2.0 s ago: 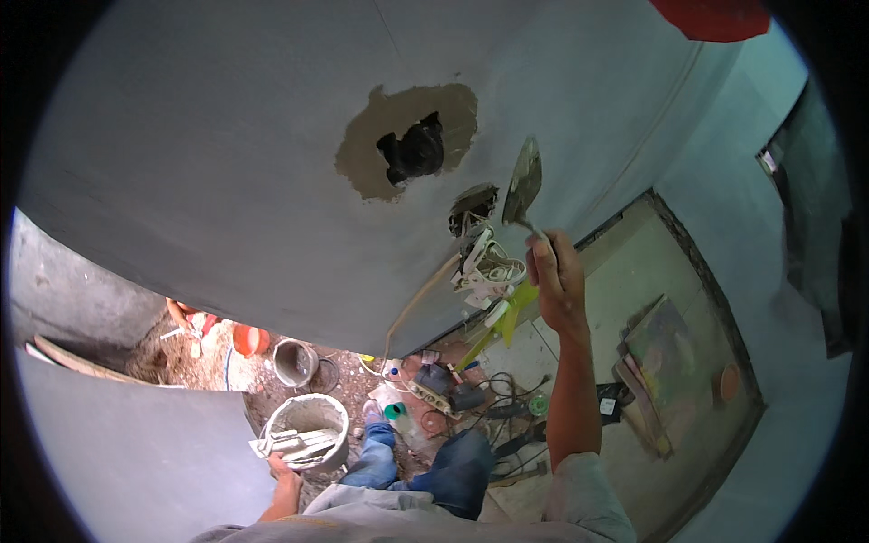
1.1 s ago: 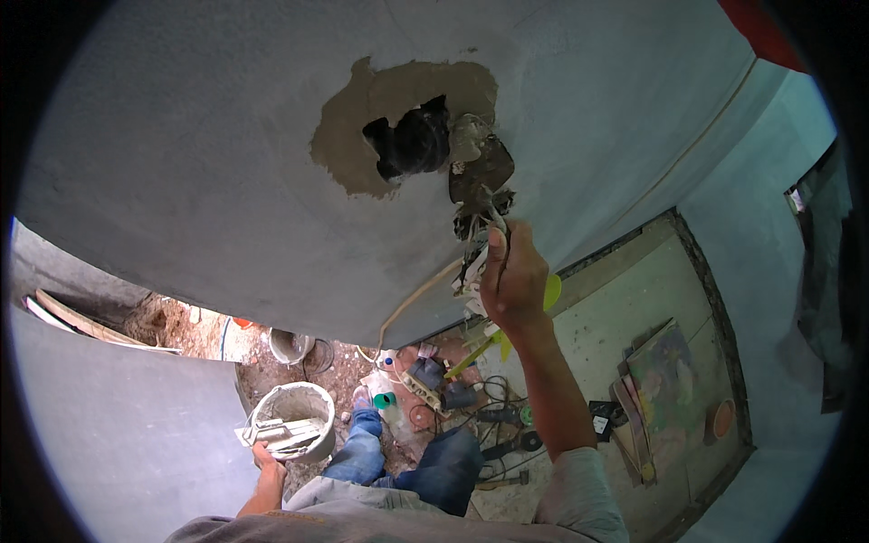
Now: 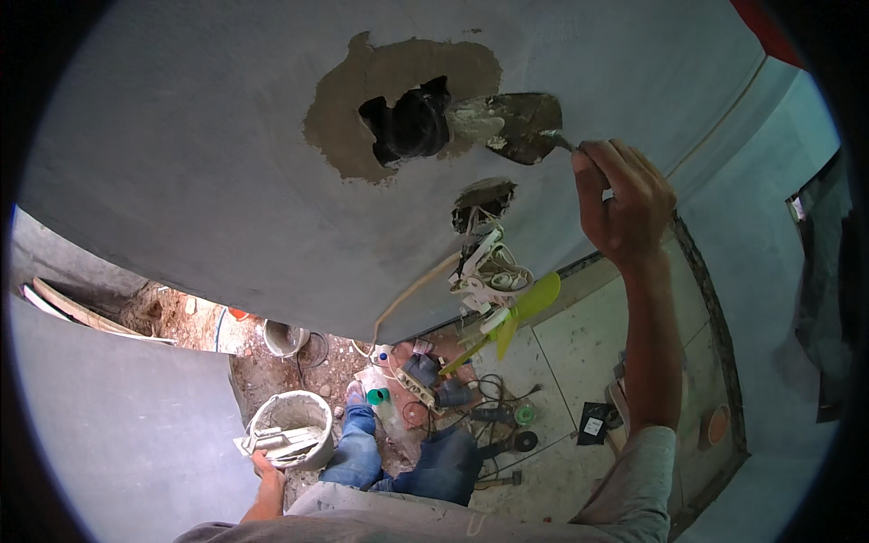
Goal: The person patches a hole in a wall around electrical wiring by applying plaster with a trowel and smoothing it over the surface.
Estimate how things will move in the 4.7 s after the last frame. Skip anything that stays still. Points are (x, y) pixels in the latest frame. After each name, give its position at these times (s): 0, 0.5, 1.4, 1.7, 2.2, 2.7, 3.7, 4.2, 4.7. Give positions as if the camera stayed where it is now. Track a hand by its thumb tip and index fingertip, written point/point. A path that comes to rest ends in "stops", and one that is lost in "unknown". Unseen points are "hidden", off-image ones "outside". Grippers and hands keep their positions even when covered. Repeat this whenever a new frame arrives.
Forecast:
pointed metal trowel: (519, 128) (538, 183) (543, 190) (534, 163) (539, 134) (565, 91) (536, 123) (507, 115) (579, 115)
right hand: (580, 156)/(586, 158) (590, 210)/(596, 209) (590, 213)/(596, 214) (581, 189)/(592, 189) (587, 157)/(598, 156) (618, 121)/(627, 119) (602, 159)/(612, 154) (573, 143)/(583, 135) (626, 152)/(634, 148)

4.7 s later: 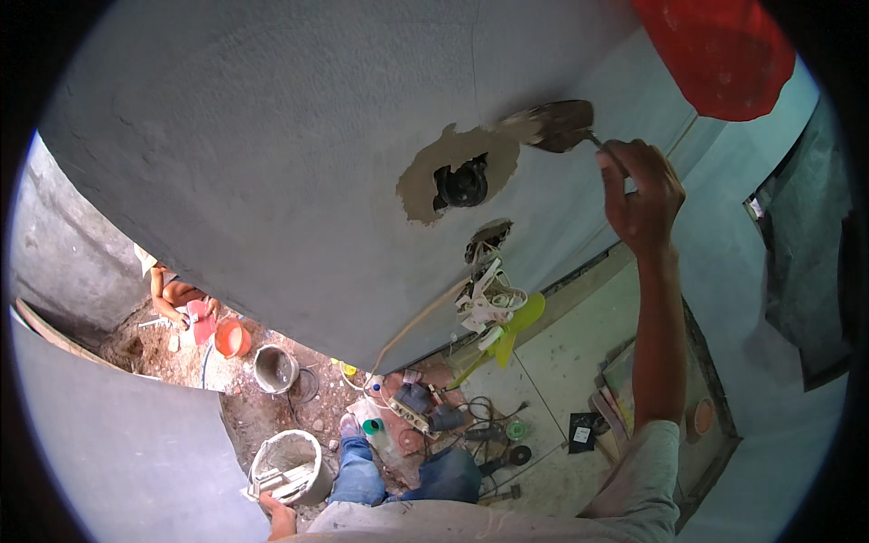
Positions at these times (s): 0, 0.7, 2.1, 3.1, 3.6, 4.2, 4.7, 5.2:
pointed metal trowel: (558, 126) (516, 132) (637, 186) (237, 432) (238, 452) (234, 464) (238, 482) (350, 523)
plaster bucket: (289, 468) (286, 469) (264, 452) (185, 410) (180, 413) (185, 413) (200, 414) (211, 427)
plastering float: (278, 483) (275, 483) (253, 465) (161, 389) (160, 385) (168, 383) (183, 386) (194, 436)
left hand: (261, 490)/(269, 485) (262, 491)/(266, 486) (240, 473)/(244, 463) (152, 398)/(152, 387) (146, 385)/(151, 381) (150, 369)/(158, 364) (161, 362)/(169, 359) (178, 441)/(184, 430)
right hand: (601, 155)/(608, 151) (570, 152)/(577, 145) (648, 222)/(650, 220) (253, 426)/(252, 413) (248, 443)/(247, 433) (244, 456)/(247, 447) (249, 487)/(258, 486) (375, 538)/(372, 530)

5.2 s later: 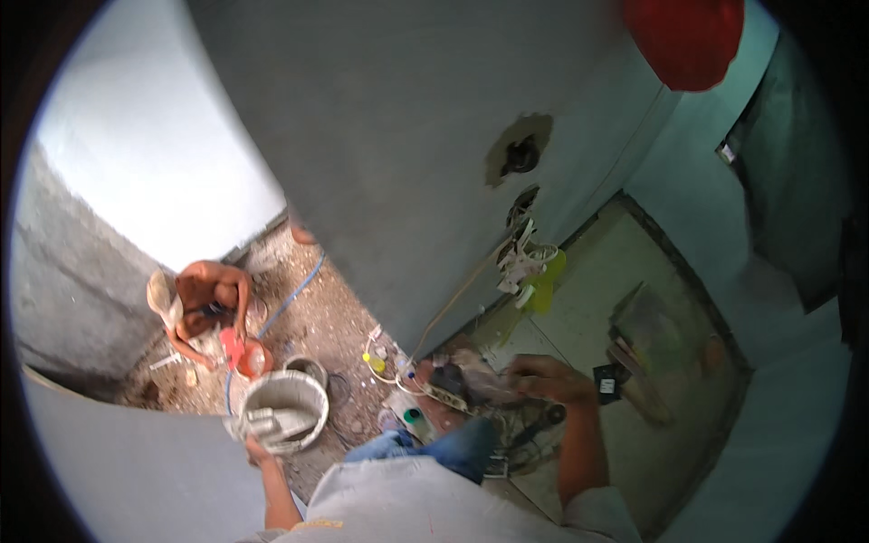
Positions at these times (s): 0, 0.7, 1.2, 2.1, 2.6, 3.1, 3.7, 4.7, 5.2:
pointed metal trowel: (489, 381) (520, 191) (519, 171) (516, 212) (509, 219) (492, 229) (505, 260) (497, 253) (495, 237)
plaster bucket: (284, 411) (309, 497) (302, 498) (281, 473) (275, 468) (273, 472) (277, 465) stops
plastering float: (266, 425) (295, 516) (287, 517) (263, 485) (256, 481) (256, 485) (259, 479) stops
left hand: (249, 432)/(253, 422) (279, 516)/(276, 504) (278, 519)/(274, 509) (251, 488)/(250, 478) (246, 485)/(245, 476) stops
right hand: (516, 383)/(509, 383) (556, 200)/(563, 200) (558, 182)/(564, 183) (541, 245)/(536, 258) (524, 253)/(519, 261) (509, 261)/(506, 268) (520, 282)/(503, 303) (505, 288)/(504, 294) (505, 274)/(505, 279)

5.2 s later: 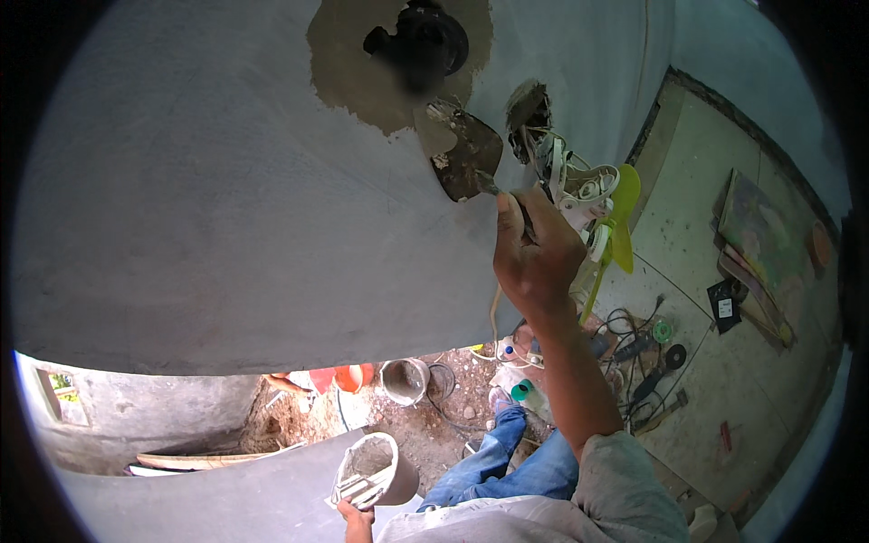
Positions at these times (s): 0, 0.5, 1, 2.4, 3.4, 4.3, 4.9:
pointed metal trowel: (463, 153) (489, 131) (492, 138) (523, 167) (490, 162) (500, 140) (476, 169)
right hand: (506, 201)/(510, 209) (524, 177)/(529, 190) (528, 189)/(532, 197) (549, 203)/(536, 233) (514, 209)/(522, 221) (527, 172)/(530, 187) (509, 202)/(515, 213)

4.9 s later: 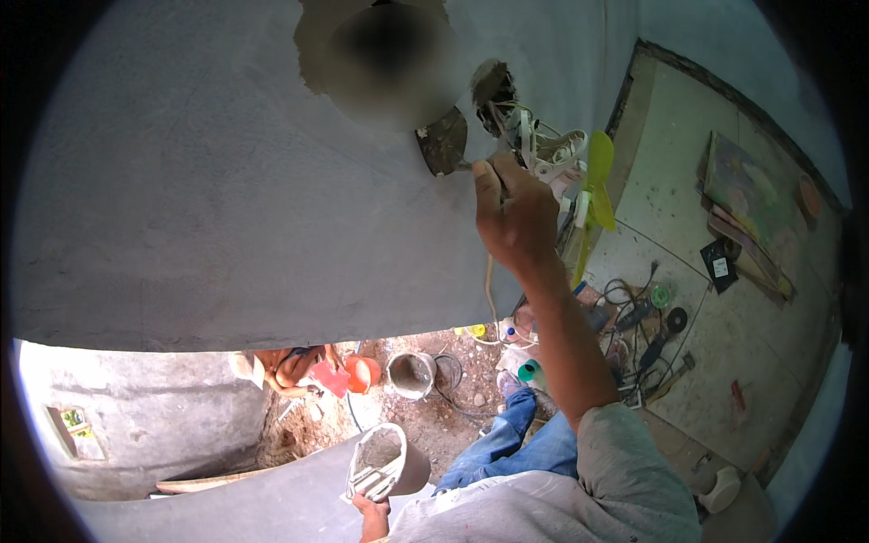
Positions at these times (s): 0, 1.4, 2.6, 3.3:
pointed metal trowel: (443, 141) (435, 183) (389, 455) (383, 448)
plaster bucket: (387, 462) (387, 454) (331, 447) (330, 443)
plastering float: (372, 479) (371, 471) (300, 430) (300, 426)
left hand: (358, 490)/(365, 478) (358, 479)/(361, 467) (294, 439)/(293, 430) (298, 442)/(293, 426)
right hand: (480, 168)/(488, 179) (467, 201)/(470, 213) (399, 441)/(396, 430) (390, 439)/(392, 430)

